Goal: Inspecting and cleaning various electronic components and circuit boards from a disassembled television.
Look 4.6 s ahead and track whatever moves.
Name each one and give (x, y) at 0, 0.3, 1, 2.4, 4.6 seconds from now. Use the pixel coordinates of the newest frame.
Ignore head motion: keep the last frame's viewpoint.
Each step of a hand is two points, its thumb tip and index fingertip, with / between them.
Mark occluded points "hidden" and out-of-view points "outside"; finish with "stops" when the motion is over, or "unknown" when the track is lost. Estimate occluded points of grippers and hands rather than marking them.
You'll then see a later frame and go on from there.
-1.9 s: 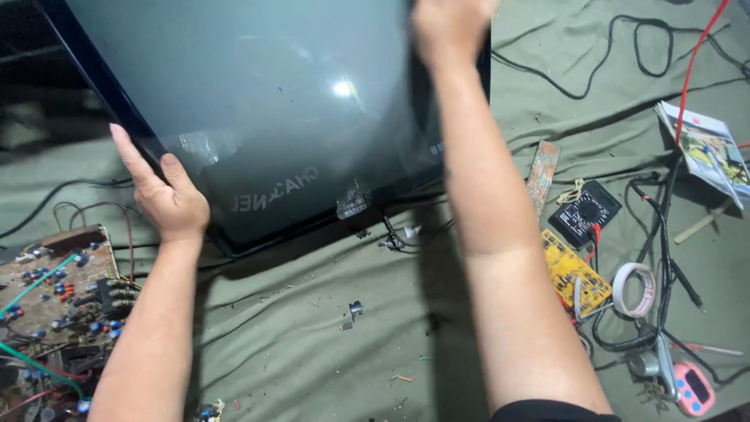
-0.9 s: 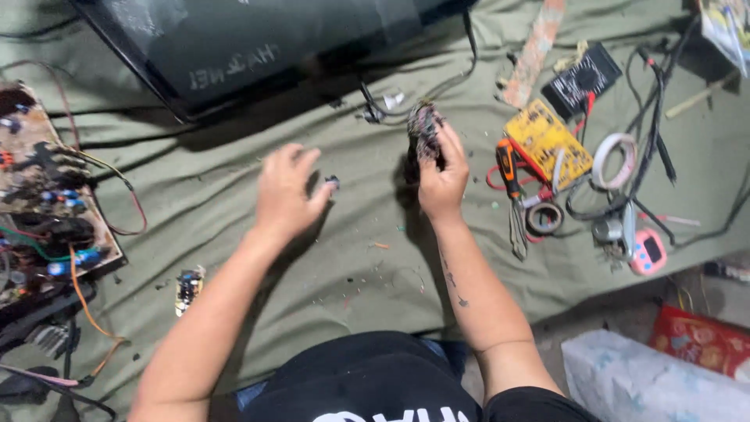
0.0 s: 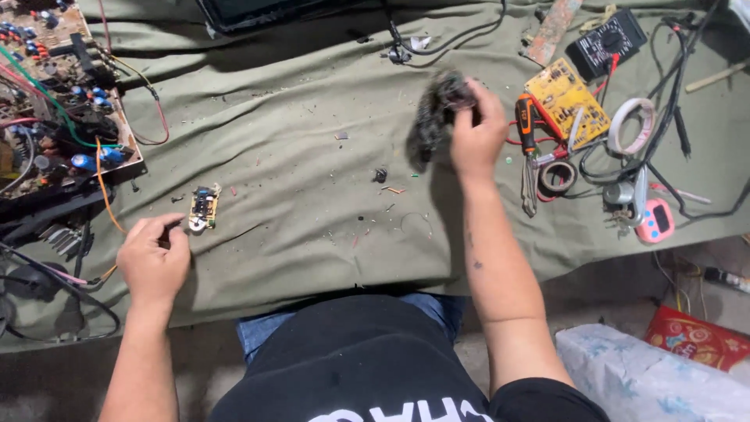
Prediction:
dark crumpled rag: (438, 114) (445, 150) stops
small green circuit board: (204, 207) (202, 215) (166, 205) (181, 207) hidden
small black component: (380, 176) (380, 176) (311, 199) hidden hidden
white tape roll: (633, 125) (633, 125) (633, 125) (636, 121) (102, 44)
black tape roll: (557, 177) (557, 177) (557, 177) (557, 177) (543, 186)
left hand: (174, 233)/(180, 218) (205, 224)/(200, 208) (142, 211)/(149, 182) (178, 216)/(181, 191) (57, 91)/(58, 79)
right hand: (464, 104)/(466, 83) (395, 180)/(390, 164) (343, 190)/(342, 180) (606, 126)/(617, 128) (555, 188)/(562, 179)

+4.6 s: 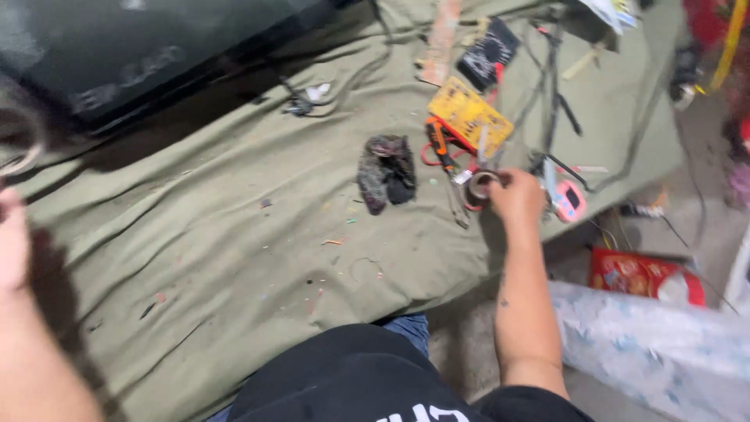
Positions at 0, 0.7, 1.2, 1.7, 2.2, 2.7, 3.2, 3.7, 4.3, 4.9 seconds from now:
small green circuit board: hidden outside (29, 272) (52, 269) (85, 283) (93, 279) (89, 279) (99, 272) stops
small black component: hidden (49, 230) (68, 253) (88, 237) (107, 222) (108, 214) stops
black tape roll: (484, 186) (198, 189) (85, 187) (56, 205) stops
black multimeter: (489, 54) (489, 54) (489, 54) (489, 54) (489, 54) (489, 54) (483, 60) (496, 52) (474, 80) (474, 80)
pale yellow wire with connector: (473, 33) (473, 33) (473, 33) (473, 33) (473, 33) (473, 33) (473, 33) hidden hidden (473, 58)
left hand: outside outside/(4, 233) outside/(30, 249) (25, 263)/(50, 256) (65, 274)/(88, 271) (80, 274)/(97, 262) (74, 277)/(90, 260) (88, 268)/(101, 249) (92, 269)/(102, 251) (97, 268)/(104, 248)
right hand: (495, 186)/(499, 176) (205, 193)/(190, 173) (96, 182)/(103, 165) (96, 255)/(78, 233) (139, 256)/(112, 241) (305, 178)/(297, 169) (459, 80)/(511, 63) (469, 58)/(497, 58) (470, 80)/(474, 60) (472, 66)/(479, 52)

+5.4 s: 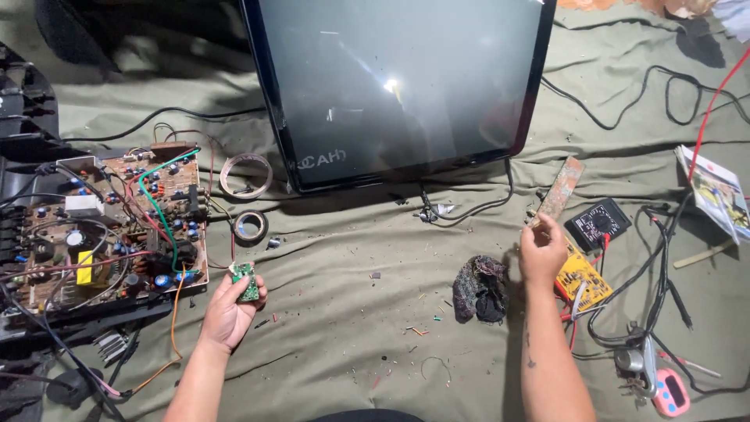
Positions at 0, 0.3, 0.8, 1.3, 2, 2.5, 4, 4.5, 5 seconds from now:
pale yellow wire with connector: (531, 223) (529, 234) (486, 243) (474, 259) (468, 256) (473, 259) (475, 347) (438, 311) (399, 274)
right hand: (530, 230)/(540, 216) (525, 245)/(535, 232) (484, 254)/(487, 241) (485, 262)/(485, 252) (477, 258)/(477, 247) (484, 245)/(486, 240) (476, 341)/(470, 344) unknown

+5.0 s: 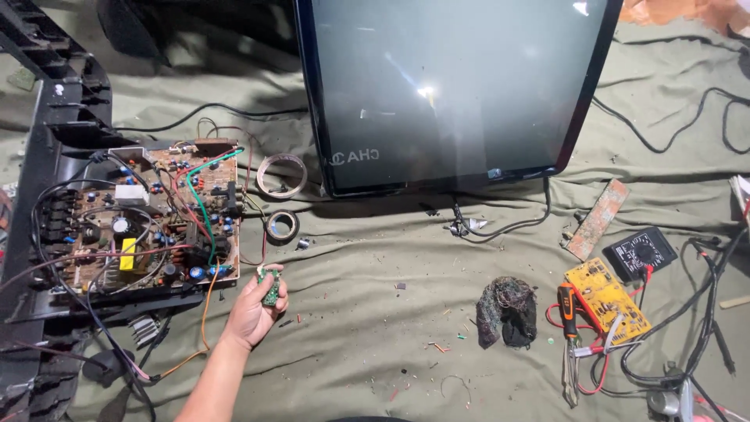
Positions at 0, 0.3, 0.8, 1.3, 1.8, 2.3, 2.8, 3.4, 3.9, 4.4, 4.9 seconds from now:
small green circuit board: (270, 287) (269, 283) (269, 278) (269, 280) (266, 279) (266, 282) (264, 279) (263, 307) (231, 335) (200, 363) (171, 389)
pale yellow wire with connector: (424, 284) (402, 259) (293, 196) (297, 184) stops
long narrow circuit board: (596, 219) (596, 219) (596, 219) (596, 219) (596, 219) (605, 200) (604, 200) (520, 221) (506, 232) (506, 231) (389, 212)
left hand: (269, 272)/(279, 263) (262, 270)/(278, 261) (270, 280)/(277, 258) (273, 286)/(273, 261) (270, 278)/(274, 259) (270, 280)/(274, 261) (267, 279)/(272, 260) (269, 300)/(276, 286) unknown

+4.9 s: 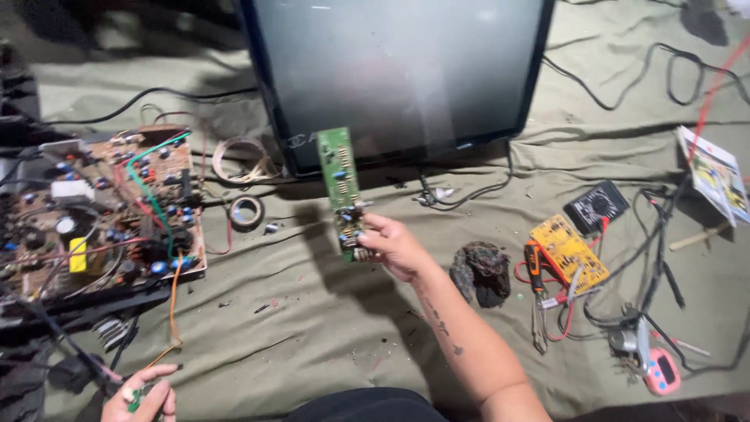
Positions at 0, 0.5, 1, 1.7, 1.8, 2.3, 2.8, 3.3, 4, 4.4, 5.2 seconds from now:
small green circuit board: (135, 401) (140, 396) (165, 380) (169, 377) (168, 377) (175, 375) (180, 375) (210, 354) (343, 242) (360, 241) (360, 241)
long narrow circuit board: (345, 193) (282, 247) (302, 207) stops
yellow circuit board: (570, 253) (570, 253) (570, 253) (550, 229) (551, 227) (574, 177) (345, 245) (311, 248) stops
orange and black screwdriver: (536, 275) (536, 275) (536, 275) (536, 275) (536, 275) (536, 275) (536, 275) (536, 275) (527, 255) (471, 237) (459, 273)
folded beige wire: (540, 328) (540, 328) (540, 328) (540, 328) (540, 328) (540, 328) (540, 328) (540, 328) (540, 328) (535, 322) (527, 311)
left hand: (162, 387)/(172, 371) (170, 385)/(177, 374) (184, 374)/(190, 362) (187, 366)/(193, 361) (181, 368)/(188, 362) (185, 366)/(190, 358) (192, 358)/(199, 348) (215, 368)/(209, 328) (330, 263)/(333, 243) (442, 297)/(442, 249) (443, 316)/(452, 298)
right hand: (362, 241)/(352, 215) (309, 275)/(295, 260) (363, 275)/(365, 251) (537, 247)/(566, 220) (544, 239)/(567, 219) (579, 175)/(582, 172) (359, 232)/(354, 224) (481, 198)/(492, 184) (519, 264)/(535, 249) (464, 251)/(475, 234) (530, 294)/(531, 280)

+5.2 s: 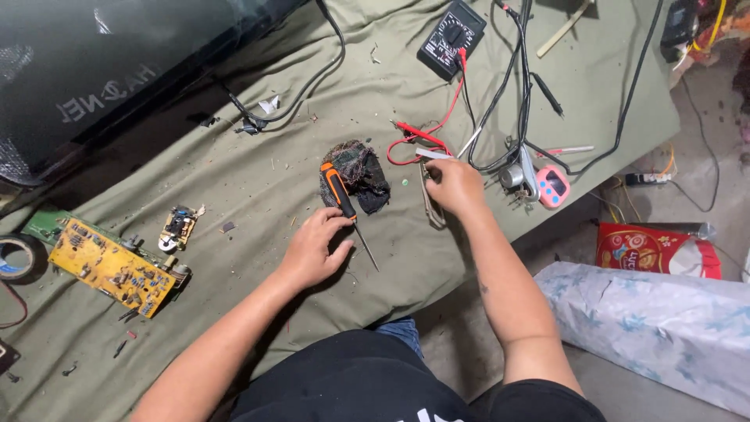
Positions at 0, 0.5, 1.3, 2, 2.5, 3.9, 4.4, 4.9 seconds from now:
dark crumpled rag: (357, 176) (357, 176) (357, 176) (357, 176) (357, 176) (278, 159) (257, 231) (249, 202)
orange and black screwdriver: (342, 199) (344, 196) (345, 198) (345, 198) (345, 198) (162, 222) (163, 228) (158, 234)
folded beige wire: (431, 202) (420, 197) (487, 299) hidden hidden hidden hidden hidden
short white strip: (434, 155) (434, 155) (434, 155) (416, 153) (465, 295) hidden hidden hidden
left hand: (349, 246)/(351, 225) (353, 245)/(355, 227) (351, 263)/(352, 231) (269, 261)/(252, 229) (268, 265)/(253, 235) (187, 267)/(199, 246) (192, 263)/(201, 251) (193, 269)/(175, 251)
right hand: (430, 183)/(427, 169) (417, 207)/(418, 197) (490, 297)/(494, 292) (424, 162)/(422, 150) (476, 301)/(473, 304) (305, 167)/(289, 148) (288, 236)/(270, 228) (279, 206)/(253, 194)

